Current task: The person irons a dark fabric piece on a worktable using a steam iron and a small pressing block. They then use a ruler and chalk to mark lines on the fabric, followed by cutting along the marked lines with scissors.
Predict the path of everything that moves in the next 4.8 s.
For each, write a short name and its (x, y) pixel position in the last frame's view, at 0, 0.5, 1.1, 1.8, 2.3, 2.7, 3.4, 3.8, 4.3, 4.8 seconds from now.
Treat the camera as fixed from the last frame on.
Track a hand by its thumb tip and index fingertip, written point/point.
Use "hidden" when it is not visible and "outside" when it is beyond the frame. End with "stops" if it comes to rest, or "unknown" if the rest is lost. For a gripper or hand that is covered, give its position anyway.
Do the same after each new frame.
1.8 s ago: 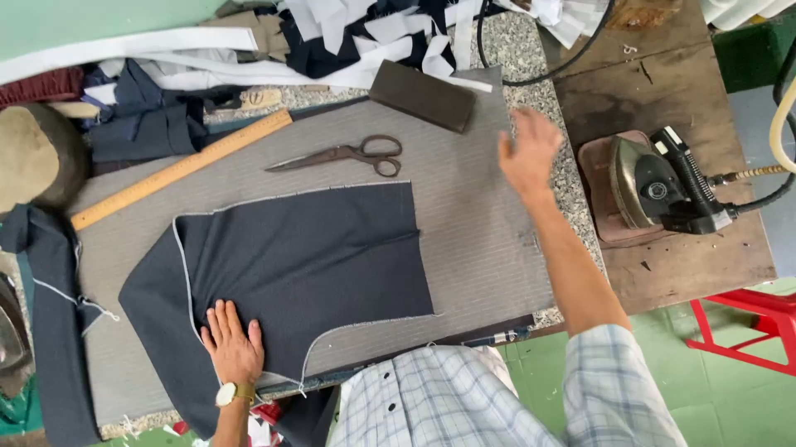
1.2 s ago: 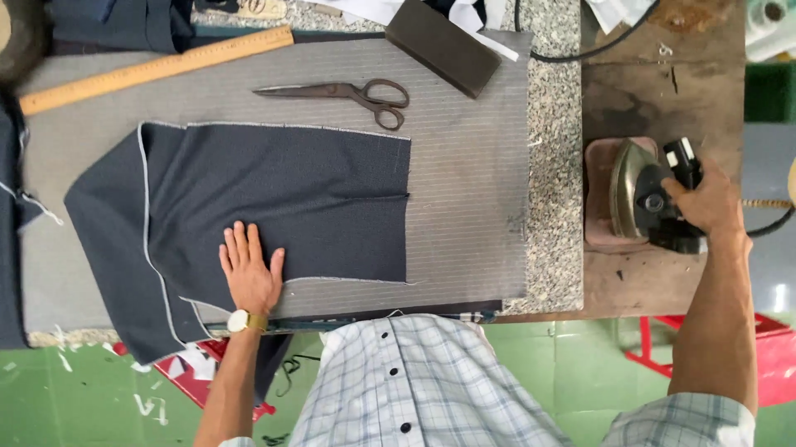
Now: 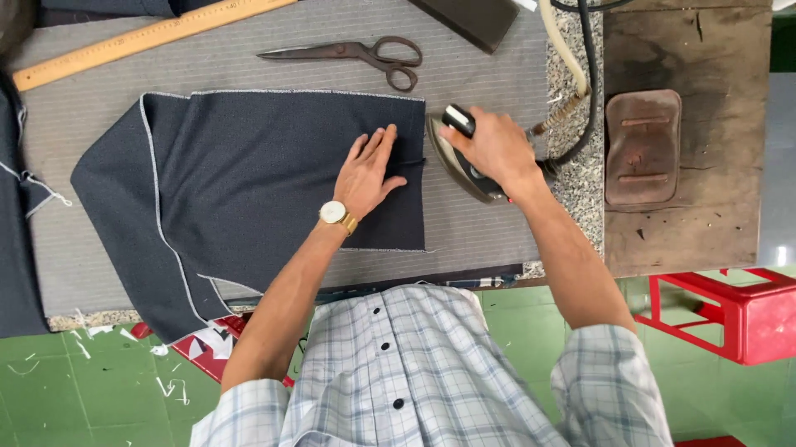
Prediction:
steam iron: (479, 158) (491, 188) (487, 169) (460, 164) (429, 157) (399, 157) (447, 156) (433, 151) (396, 151) (439, 150)
left hand: (406, 180)/(392, 126) (407, 199)/(398, 126) (412, 189)/(403, 127) (375, 186)/(358, 134) (371, 204)/(352, 128) (317, 175)/(280, 118) (372, 185)/(356, 130) (374, 206)/(356, 134) (318, 171)/(266, 115) (376, 176)/(356, 123)
right hand: (439, 133)/(467, 133) (460, 180)/(485, 179) (460, 160)/(477, 157) (423, 179)/(439, 168) (384, 177)/(404, 167) (346, 181)/(366, 174) (407, 177)/(428, 170) (391, 171)/(411, 163) (348, 178)/(368, 167) (390, 172)/(412, 167)

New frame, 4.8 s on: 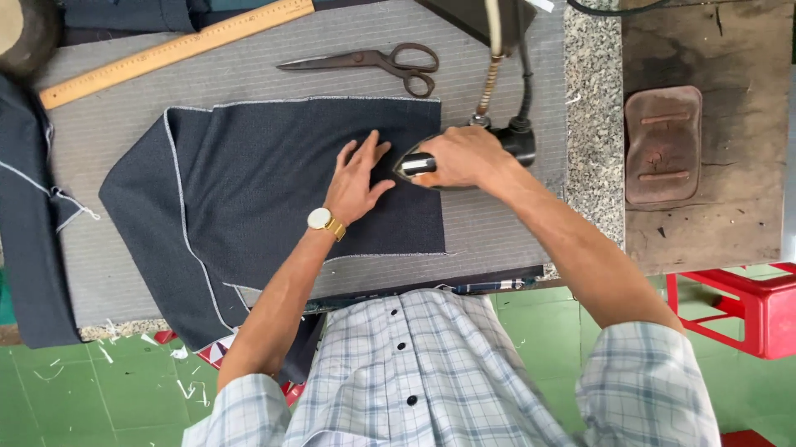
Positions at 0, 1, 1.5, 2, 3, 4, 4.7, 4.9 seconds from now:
steam iron: (463, 156) (435, 160) (411, 172) (408, 176) (416, 167) (549, 142) stops
dark rectangular pressing block: (479, 20) (479, 20) (479, 20) (477, 11) (262, 189) (402, 172) stops
left hand: (395, 181)/(375, 130) (316, 127)/(294, 92) (431, 49)/outside (450, 40)/outside (262, 227)/(233, 175) (390, 200)/(395, 148) stops
right hand: (412, 179)/(433, 173) (385, 186)/(400, 173) (364, 201)/(378, 178) (363, 203)/(374, 178) (362, 194)/(383, 186) (525, 95)/(556, 119) (523, 98)/(552, 111) (522, 98)/(553, 110)

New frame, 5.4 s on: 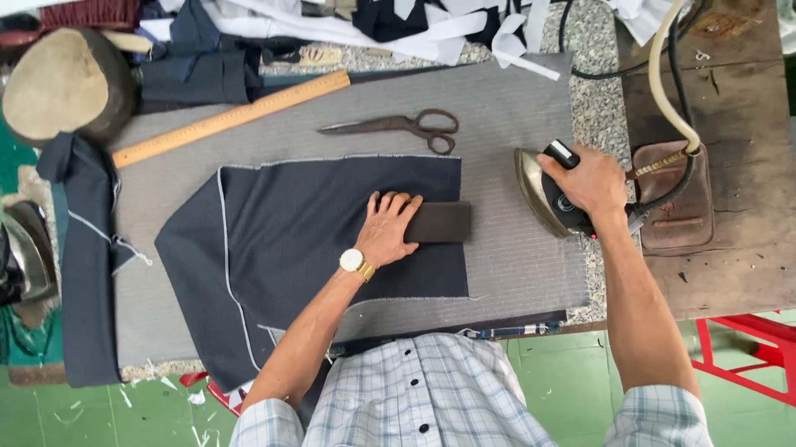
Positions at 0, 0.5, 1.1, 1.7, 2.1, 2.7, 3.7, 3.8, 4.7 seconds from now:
dark rectangular pressing block: (425, 222) (446, 92) (438, 90) stops
dark fabric piece with white stitched edges: (306, 248) (306, 248) (306, 248) (322, 279) (225, 245) (293, 244) (290, 266) stops
left hand: (414, 247)/(420, 200) (433, 124)/(435, 68) (333, 148)/(328, 138) (309, 283)/(304, 272) (60, 306)/(51, 277) (191, 372)/(185, 344) (408, 207)/(398, 186) (415, 207)/(410, 184) (420, 268)/(402, 229)
right hand: (539, 160)/(565, 162) (547, 154)/(564, 149) (511, 194)/(510, 186) (435, 191)/(431, 184) (399, 157)/(369, 143) (437, 263)/(418, 257) (409, 278)/(411, 244) (403, 287)/(404, 251) (486, 221)/(490, 199)

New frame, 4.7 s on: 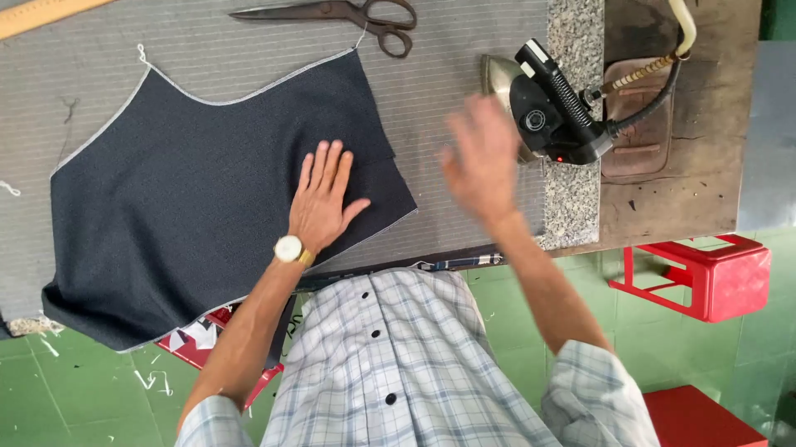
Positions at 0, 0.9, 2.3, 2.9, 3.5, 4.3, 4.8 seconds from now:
steam iron: (541, 109) (471, 154) (431, 199) (354, 139) (440, 144) (403, 200) (382, 183)
left hand: (371, 199)/(349, 153) (263, 243)/(214, 225) (223, 237)/(177, 222) (218, 244)/(174, 229) (220, 240)/(178, 224) (335, 137)/(355, 103) (355, 73)/(356, 40)
right hand: (447, 142)/(453, 114) (431, 165)/(439, 125) (393, 227)/(390, 197) (290, 145)/(303, 126) (402, 127)/(420, 105) (354, 197)/(374, 174) (326, 179)/(333, 151)

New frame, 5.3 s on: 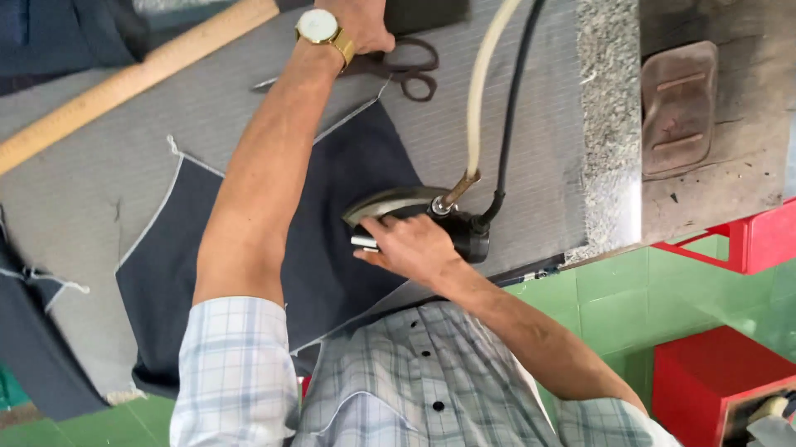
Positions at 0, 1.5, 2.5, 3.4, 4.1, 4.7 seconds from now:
steam iron: (413, 226) (431, 205) (533, 171) (535, 171) (530, 178) (272, 245)
dark rectangular pressing block: (410, 12) (335, 277) (386, 214) (386, 211) (383, 221) (383, 221)
left hand: (384, 38)/(368, 20) (343, 300)/(324, 256) (399, 240)/(378, 194) (395, 241)/(377, 193) (347, 288)/(330, 278) (279, 311)/(257, 308)
right hand: (359, 253)/(368, 221) (362, 212)/(362, 189) (493, 131)/(519, 106) (495, 136)/(513, 111) (498, 142)/(518, 112) (265, 235)/(248, 204)

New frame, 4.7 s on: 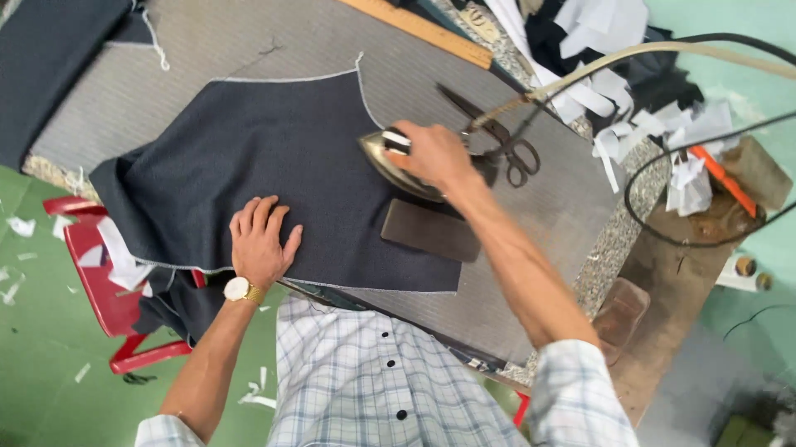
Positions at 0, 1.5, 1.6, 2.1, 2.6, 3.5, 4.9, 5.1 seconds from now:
steam iron: (420, 165) (371, 96) (397, 114) (501, 216) (603, 319) (637, 335) stops
large tailor's scissors: (495, 130) (495, 130) (495, 130) (495, 130) (495, 130) (495, 130) (423, 113) (422, 111)
right hand: (387, 161)/(392, 134) (328, 54)/(357, 58) (360, 70)/(387, 76) (485, 179)/(504, 189) (609, 280)/(611, 299) (542, 207)/(543, 189) (437, 143)/(444, 126) (440, 145)/(444, 125)

